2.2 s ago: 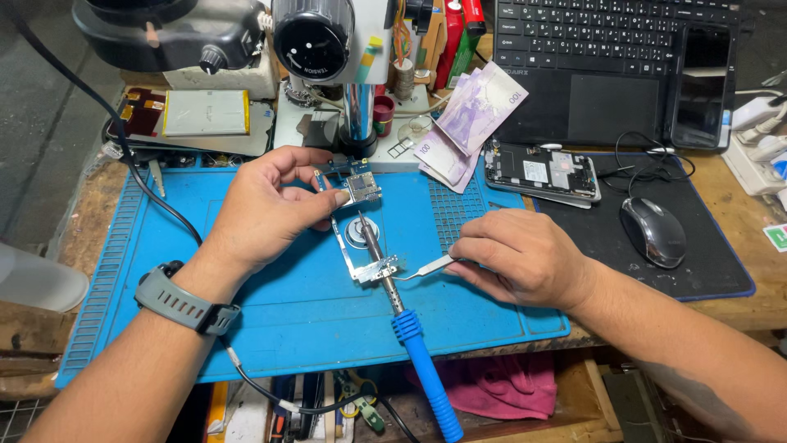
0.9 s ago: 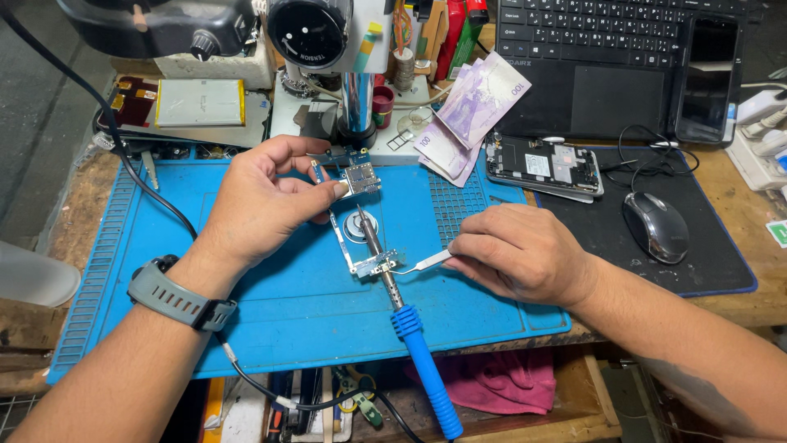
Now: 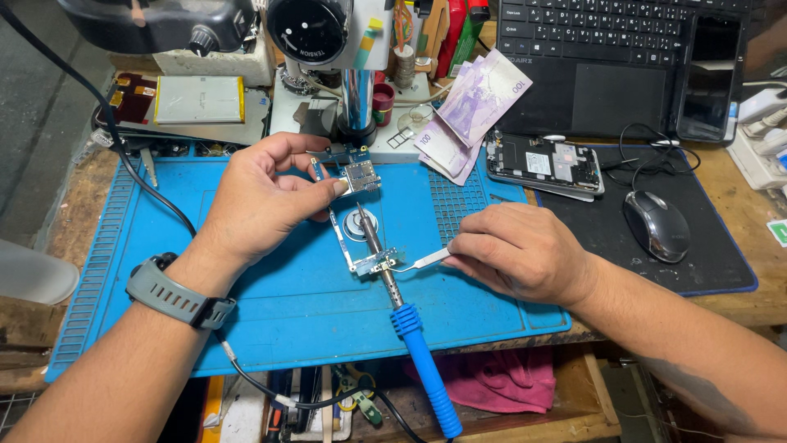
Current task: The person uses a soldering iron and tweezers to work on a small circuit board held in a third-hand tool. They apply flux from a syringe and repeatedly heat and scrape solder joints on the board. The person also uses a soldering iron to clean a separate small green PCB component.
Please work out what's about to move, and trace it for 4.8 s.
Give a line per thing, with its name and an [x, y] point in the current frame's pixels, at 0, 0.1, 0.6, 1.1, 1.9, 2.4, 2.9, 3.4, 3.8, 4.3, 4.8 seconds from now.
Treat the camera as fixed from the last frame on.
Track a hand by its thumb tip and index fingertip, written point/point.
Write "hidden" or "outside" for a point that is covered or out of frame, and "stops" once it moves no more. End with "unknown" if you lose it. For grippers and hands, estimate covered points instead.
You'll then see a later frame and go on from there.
curved metal tweezers: [437, 256] [437, 257] [436, 257] [435, 258] [436, 261] [437, 261] [439, 260] [461, 223] [444, 237] [430, 246] [430, 247]
right hand: [446, 263]/[454, 245] [445, 264]/[456, 247] [445, 263]/[456, 246] [446, 264]/[456, 248] [446, 267]/[458, 251] [446, 266]/[458, 254] [446, 267]/[456, 255] [467, 233]/[473, 212] [461, 241]/[453, 224] [459, 251]/[439, 234] [460, 251]/[438, 237]

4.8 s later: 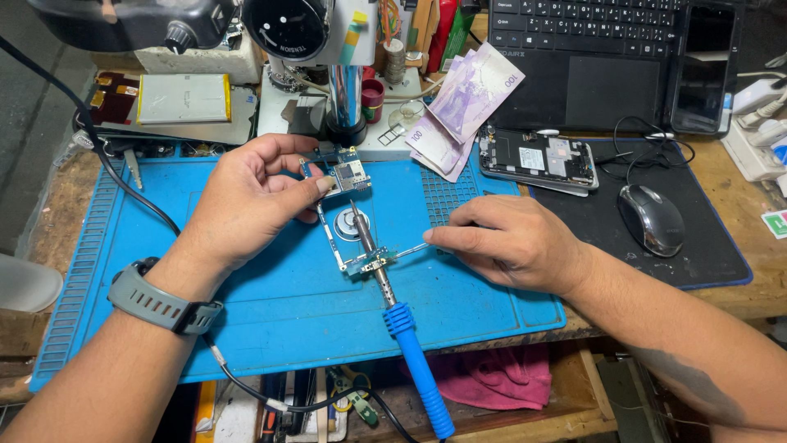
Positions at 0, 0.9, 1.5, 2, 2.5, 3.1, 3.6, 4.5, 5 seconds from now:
left hand: [324, 184]/[319, 151] [319, 182]/[318, 156] [318, 183]/[318, 149] [318, 183]/[313, 147] [321, 187]/[316, 146] [320, 188]/[316, 144] [318, 187]/[314, 144] [317, 186]/[313, 141] [316, 181]/[309, 136]

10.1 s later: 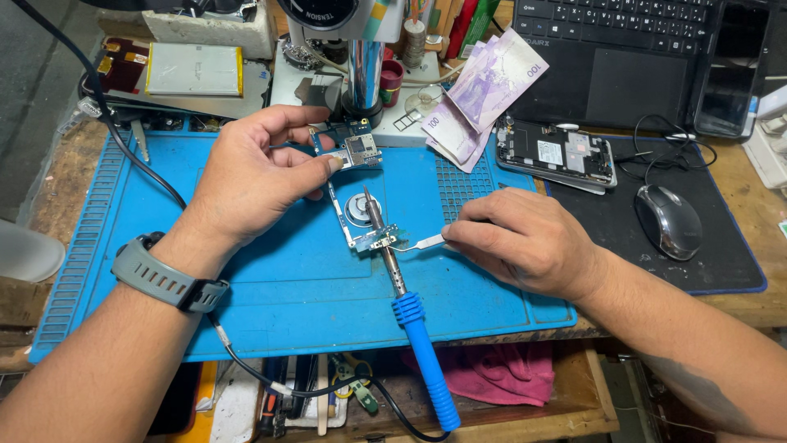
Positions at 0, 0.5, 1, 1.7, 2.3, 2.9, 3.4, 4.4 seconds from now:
curved metal tweezers: [434, 240] [433, 241] [433, 242] [434, 241] [435, 242] [434, 240] [440, 243] [463, 227]
right hand: [453, 249]/[449, 232] [452, 249]/[449, 232] [452, 249]/[450, 233] [452, 249]/[450, 231] [452, 251]/[450, 232] [451, 249]/[450, 231] [449, 252]/[447, 228] [463, 238]/[472, 217]

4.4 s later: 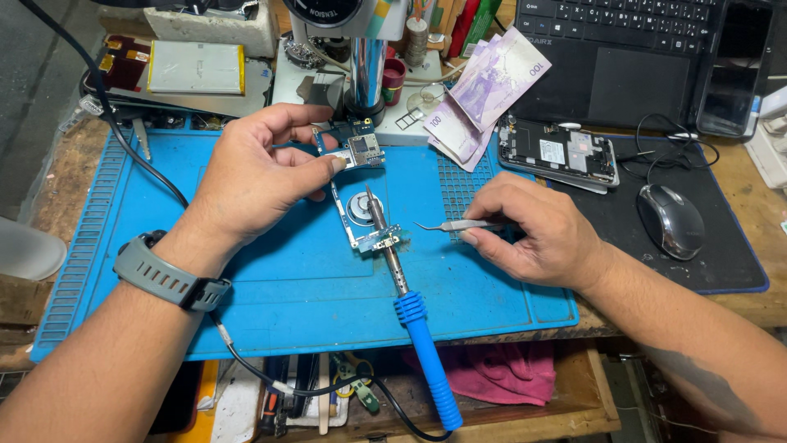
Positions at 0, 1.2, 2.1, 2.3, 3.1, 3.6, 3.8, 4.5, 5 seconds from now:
curved metal tweezers: [465, 225] [493, 210] [485, 228] [471, 233] [436, 242] stops
right hand: [466, 236]/[474, 215] [482, 213]/[499, 202] [466, 230]/[494, 218] [469, 239]/[477, 215] [451, 254]/[451, 237] stops

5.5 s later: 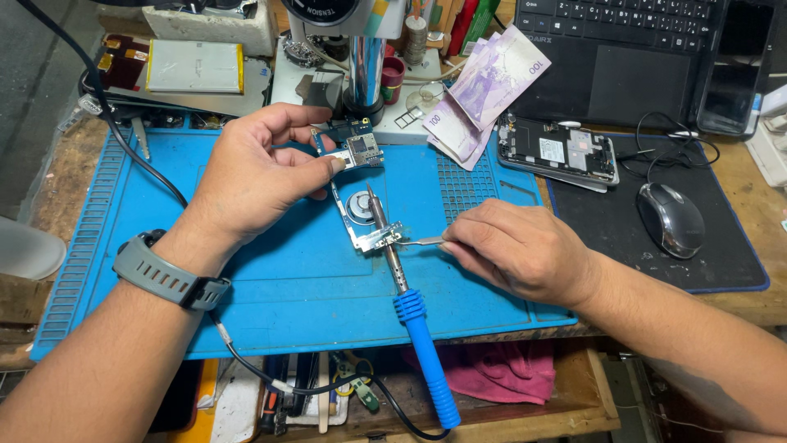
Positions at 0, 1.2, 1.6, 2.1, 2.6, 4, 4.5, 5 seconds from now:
curved metal tweezers: [434, 241] [433, 249] [435, 250] [432, 251] [428, 255] [482, 224] [518, 210] [518, 210]
right hand: [445, 251]/[451, 231] [464, 267]/[455, 243] [450, 263]/[459, 243] [450, 266]/[455, 252] [443, 269]/[454, 259] [498, 241]/[502, 223] [519, 125]/[541, 86] outside

